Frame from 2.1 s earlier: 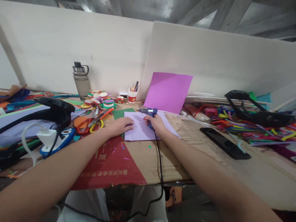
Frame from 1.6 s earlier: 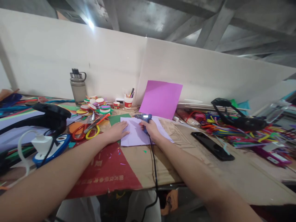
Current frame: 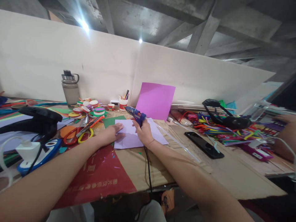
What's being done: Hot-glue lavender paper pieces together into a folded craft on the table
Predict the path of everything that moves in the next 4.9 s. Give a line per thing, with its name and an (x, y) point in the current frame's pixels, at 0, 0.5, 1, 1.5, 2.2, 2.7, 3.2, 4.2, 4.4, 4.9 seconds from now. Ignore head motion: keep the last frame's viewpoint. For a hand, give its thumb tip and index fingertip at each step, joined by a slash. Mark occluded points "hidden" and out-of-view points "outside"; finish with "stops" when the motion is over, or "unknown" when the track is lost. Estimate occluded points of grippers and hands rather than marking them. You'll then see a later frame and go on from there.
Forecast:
blue hot glue gun: (138, 116) (138, 118) (138, 118) (138, 118) (141, 117) (142, 117) (136, 120) (128, 124) stops
left hand: (125, 135)/(124, 129) (119, 144)/(123, 136) (119, 144)/(125, 136) (118, 133)/(123, 131) (124, 132)/(123, 126) (120, 120)/(119, 124) unknown
right hand: (134, 120)/(133, 119) (134, 121)/(134, 121) (134, 121)/(134, 122) (135, 121)/(136, 121) (138, 120)/(138, 122) (138, 120)/(138, 122) (135, 125)/(135, 126) (128, 128)/(130, 123) stops

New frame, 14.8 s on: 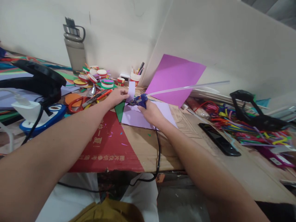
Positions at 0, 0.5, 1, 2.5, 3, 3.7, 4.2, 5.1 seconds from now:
blue hot glue gun: (140, 101) (143, 101) (143, 100) (144, 101) (143, 101) (143, 103) (142, 101) (154, 99)
left hand: (130, 96)/(128, 97) (130, 96)/(128, 97) (129, 97)/(128, 97) (130, 98)/(128, 98) (129, 98)/(128, 98) (129, 98)/(128, 98) (129, 99)/(128, 98) (132, 105)/(129, 106)
right hand: (139, 106)/(140, 102) (142, 106)/(143, 103) (142, 105)/(143, 104) (144, 106)/(145, 103) (143, 107)/(145, 103) (143, 109)/(145, 105) (142, 106)/(144, 103) (150, 102)/(150, 103)

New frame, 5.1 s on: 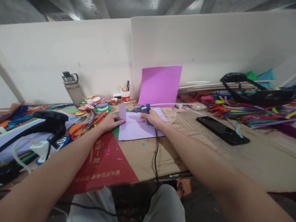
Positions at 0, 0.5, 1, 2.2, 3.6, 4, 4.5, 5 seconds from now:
left hand: (125, 122)/(123, 122) (119, 122)/(124, 126) (125, 125)/(127, 122) (130, 132)/(129, 119) (132, 133)/(128, 129) (137, 138)/(128, 135) (132, 125)/(125, 118) (132, 125)/(122, 117)

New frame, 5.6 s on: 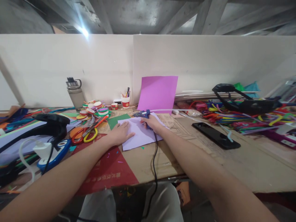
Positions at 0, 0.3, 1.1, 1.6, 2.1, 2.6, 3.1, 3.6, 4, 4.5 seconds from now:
blue hot glue gun: (144, 115) (144, 115) (144, 114) (144, 115) (146, 112) (151, 111) stops
left hand: (134, 133)/(131, 125) (134, 131)/(131, 124) (133, 128)/(130, 122) (133, 127)/(126, 121) (131, 128)/(130, 123) (134, 133)/(136, 126) (132, 132)/(128, 123) (132, 136)/(132, 126) (129, 131)/(125, 123) (130, 132)/(127, 124)
right hand: (141, 119)/(142, 120) (141, 119)/(141, 120) (141, 118)/(142, 120) (142, 118)/(142, 120) (143, 115)/(143, 118) (147, 114)/(147, 116) (146, 115)/(146, 117) stops

